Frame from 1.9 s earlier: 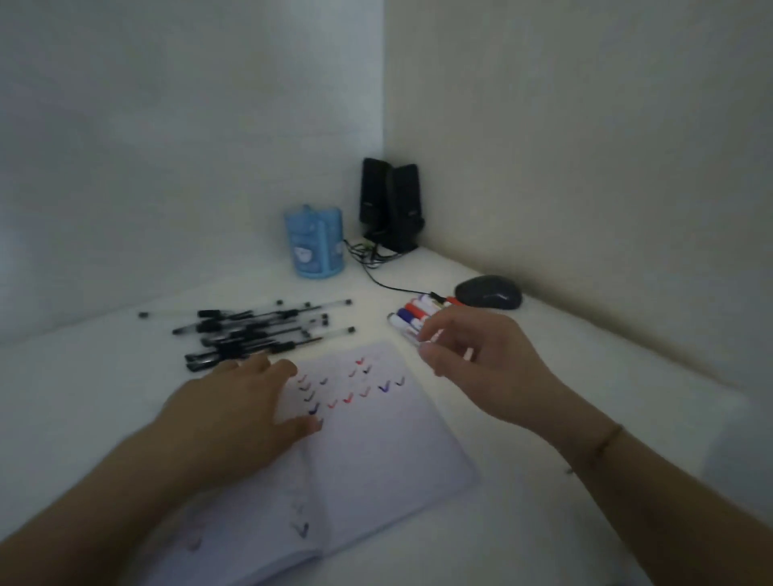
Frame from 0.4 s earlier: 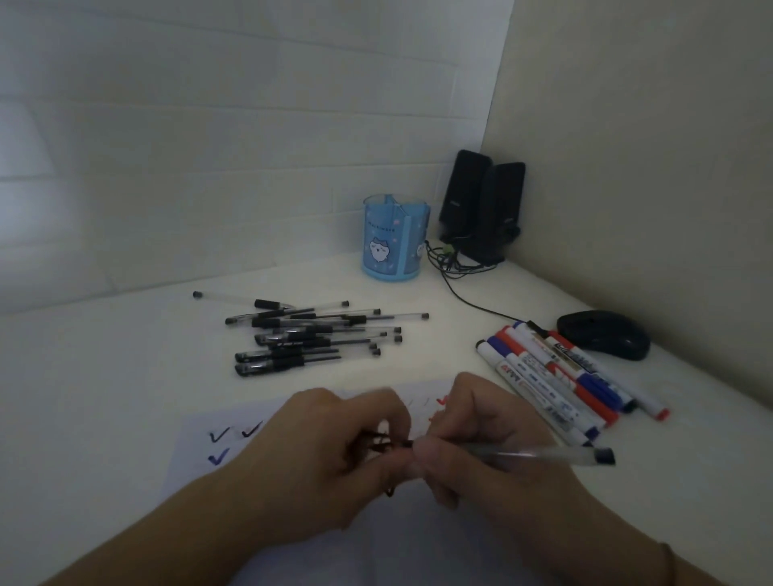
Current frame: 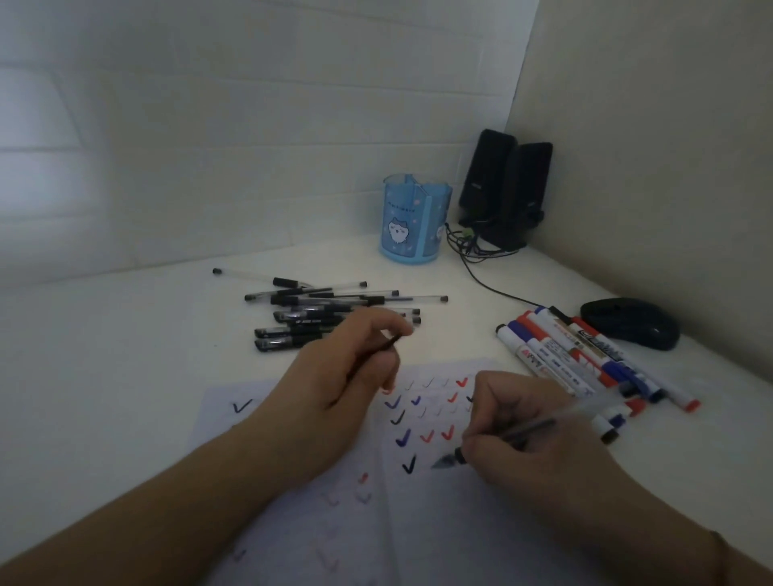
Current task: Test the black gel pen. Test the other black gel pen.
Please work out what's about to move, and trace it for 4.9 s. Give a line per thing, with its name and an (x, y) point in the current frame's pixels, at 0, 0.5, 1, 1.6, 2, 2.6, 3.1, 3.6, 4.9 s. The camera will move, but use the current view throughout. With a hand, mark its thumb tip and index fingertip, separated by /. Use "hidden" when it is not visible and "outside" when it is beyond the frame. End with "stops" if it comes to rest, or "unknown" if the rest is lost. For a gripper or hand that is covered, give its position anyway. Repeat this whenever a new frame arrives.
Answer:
black gel pen: (537, 425) (525, 425) (550, 391) (517, 395) (506, 372) (568, 333) (574, 339) (585, 351) (585, 351)
black gel pen: (308, 342) (308, 342) (308, 342) (308, 342) (308, 342) (330, 337) (394, 323) (531, 440) (546, 404)
left hand: (394, 354)/(420, 336) (413, 377)/(439, 362) (413, 382)/(435, 368) (425, 390)/(447, 366) (423, 390)/(448, 348) (327, 338)/(327, 322) (376, 323)/(389, 320) (464, 433)/(455, 436) (418, 385)/(442, 359)
right hand: (450, 447)/(461, 443) (461, 440)/(462, 424) (501, 399)/(493, 389) (466, 399)/(450, 394) (461, 384)/(448, 376) (552, 337)/(574, 339) (538, 328)/(541, 323) (468, 416)/(485, 410) (468, 415)/(492, 429)

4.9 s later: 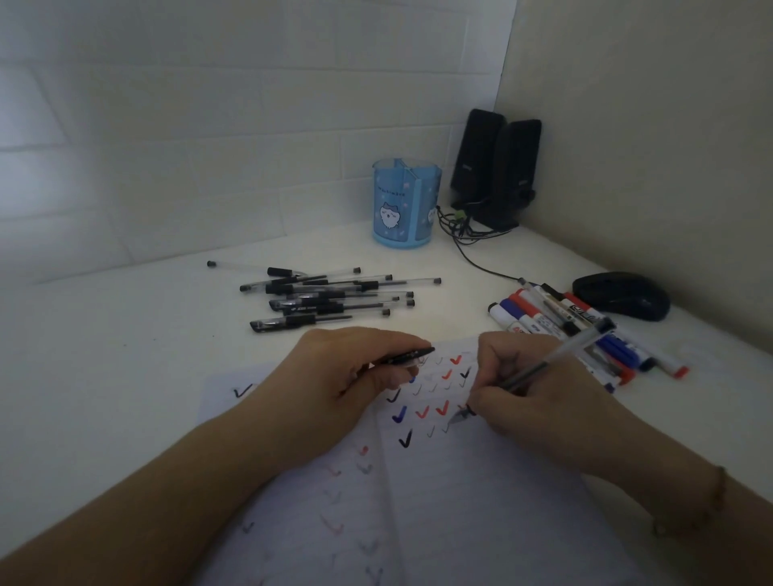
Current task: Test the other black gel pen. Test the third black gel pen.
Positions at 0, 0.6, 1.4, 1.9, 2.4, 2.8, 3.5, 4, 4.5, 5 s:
black gel pen: (531, 372) (507, 361) (556, 280) (562, 300) hidden hidden (538, 315) (538, 315) (538, 315) hidden
black gel pen: (320, 318) (320, 318) (320, 318) (321, 321) (362, 300) (471, 337) (506, 396) (542, 355) (533, 367) (543, 359)
left hand: (410, 362)/(433, 337) (416, 371)/(435, 354) (442, 406)/(446, 331) (324, 323)/(326, 295) (350, 299)/(365, 295) (413, 345)/(421, 344) (445, 391)/(455, 384) (391, 343)/(409, 320) (398, 356)/(423, 343) (420, 370)/(433, 336)
right hand: (460, 389)/(483, 400) (456, 365)/(470, 362) (511, 303)/(494, 301) (555, 307)/(567, 305) (527, 303)/(532, 291) (497, 340)/(491, 329) (465, 399)/(478, 391) (479, 383)/(488, 390) (463, 397)/(488, 407) (506, 367)/(477, 353)

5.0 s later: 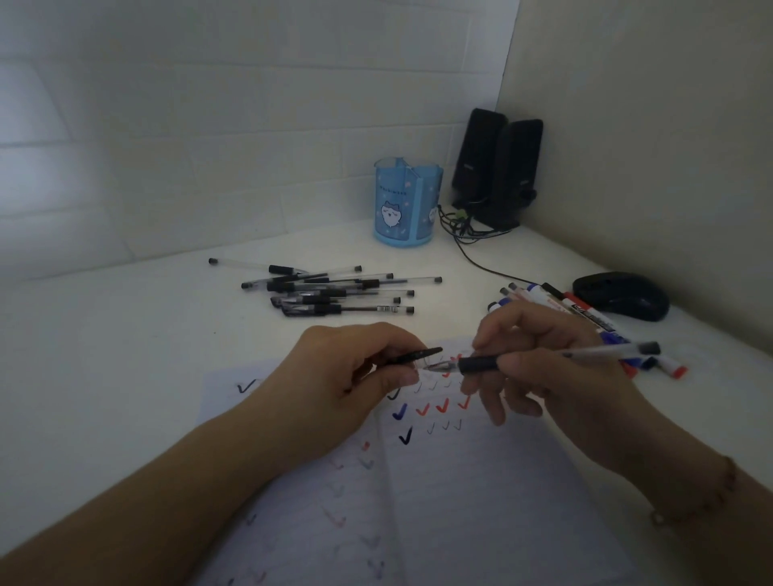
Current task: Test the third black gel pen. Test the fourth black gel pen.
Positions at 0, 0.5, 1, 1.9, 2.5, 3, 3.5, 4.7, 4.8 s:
black gel pen: (543, 358) (509, 358) (499, 352) (549, 316) hidden hidden hidden hidden hidden
black gel pen: (348, 309) (348, 309) (348, 309) (334, 310) (499, 374) (518, 389) (547, 362) (505, 367) (501, 366)
left hand: (420, 367)/(433, 334) (429, 375)/(445, 338) (418, 366)/(435, 321) (314, 318)/(305, 297) (442, 366)/(448, 361) (458, 396)/(449, 373) (413, 361)/(436, 327) (433, 376)/(439, 358) (428, 374)/(438, 358)
right hand: (506, 365)/(478, 352) (468, 370)/(460, 366) (468, 365)/(452, 352) (545, 314)/(564, 319) (466, 389)/(465, 361) (463, 368)/(467, 380) (480, 384)/(506, 399) (463, 381)/(467, 370) (468, 368)/(465, 371)

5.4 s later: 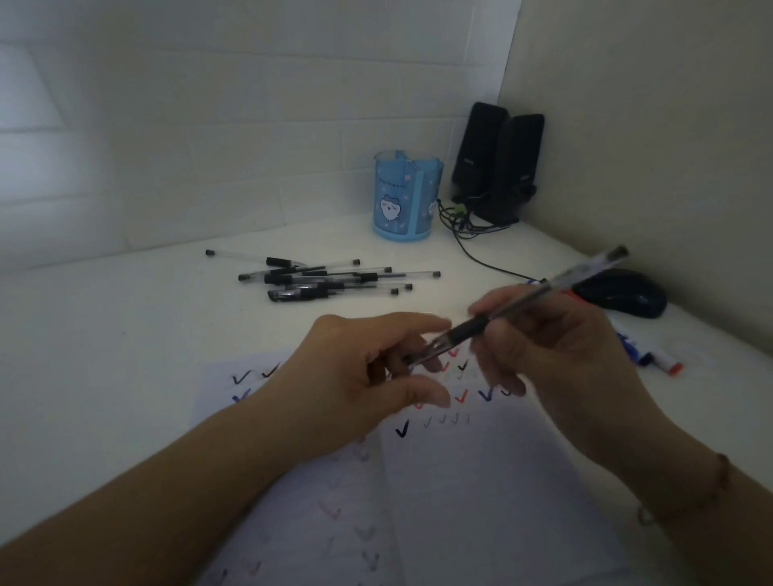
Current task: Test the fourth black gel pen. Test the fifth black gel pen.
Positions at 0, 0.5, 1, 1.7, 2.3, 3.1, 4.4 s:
black gel pen: (517, 306) (553, 320) hidden hidden hidden hidden hidden
black gel pen: (333, 294) (333, 294) (333, 294) (334, 288) (420, 310) (512, 383) (546, 353)
left hand: (450, 390)/(458, 312) (419, 357)/(432, 319) (362, 308)/(347, 316) (359, 306)/(341, 308) (390, 299)/(382, 298) (435, 384)/(445, 407) (396, 344)/(440, 330)
right hand: (490, 322)/(471, 319) (541, 311)/(566, 320) (470, 301)/(475, 295) (372, 285)/(378, 275) (489, 272)/(482, 278) (434, 377)/(469, 381) (479, 359)/(510, 373)

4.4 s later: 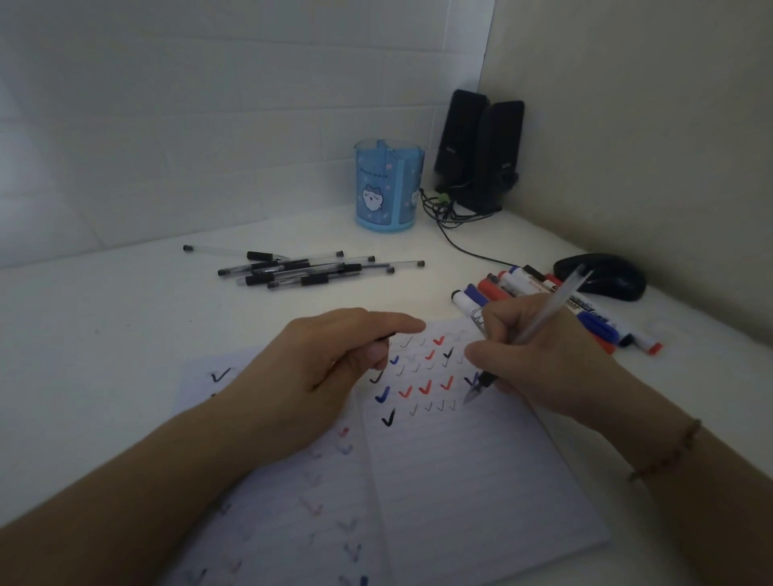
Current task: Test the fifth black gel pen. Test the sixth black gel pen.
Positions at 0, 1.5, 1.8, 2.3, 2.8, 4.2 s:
black gel pen: (528, 336) (478, 336) (465, 338) (560, 293) outside hidden
left hand: (378, 332)/(422, 317) (396, 345)/(406, 341) (385, 334)/(396, 334) (428, 368)/(417, 330) outside (557, 368)/(531, 353)
right hand: (463, 345)/(494, 357) (451, 339)/(450, 340) (430, 340)/(431, 336) (520, 279)/(510, 307) outside (762, 388)/(772, 384)

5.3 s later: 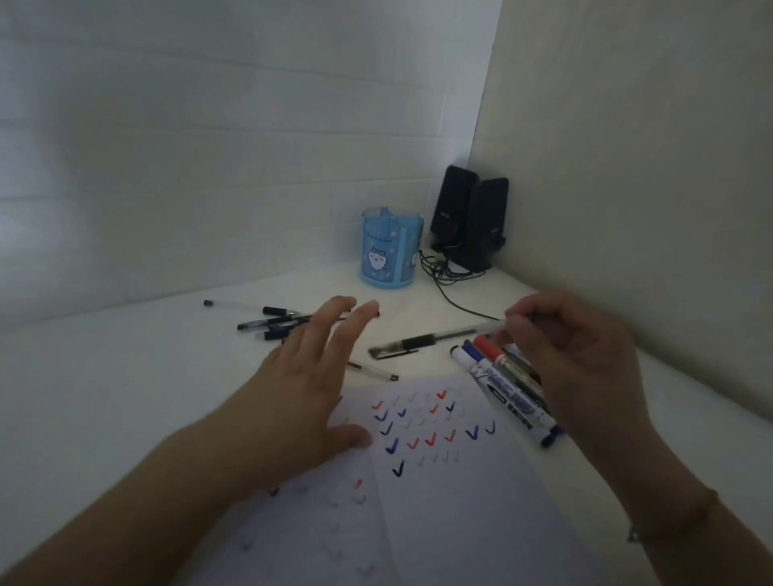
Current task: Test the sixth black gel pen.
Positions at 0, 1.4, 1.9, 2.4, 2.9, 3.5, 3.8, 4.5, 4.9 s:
black gel pen: (447, 335) (522, 381) (527, 390) (521, 393) (517, 399) (480, 417) (475, 415) (511, 347) (497, 362)
left hand: (380, 431)/(375, 296) outside/(412, 497) (439, 482)/(416, 447) (373, 424)/(427, 388) (423, 434)/(426, 410) (434, 441)/(437, 422) (433, 444)/(438, 350) (410, 431)/(411, 382) (364, 406)/(358, 323)
right hand: (508, 319)/(504, 322) (462, 399)/(470, 409) (454, 401)/(491, 416) (461, 401)/(490, 414) (486, 399)/(462, 401) (450, 430)/(433, 413) (446, 424)/(425, 414) (498, 350)/(510, 327) (496, 353)/(513, 355)

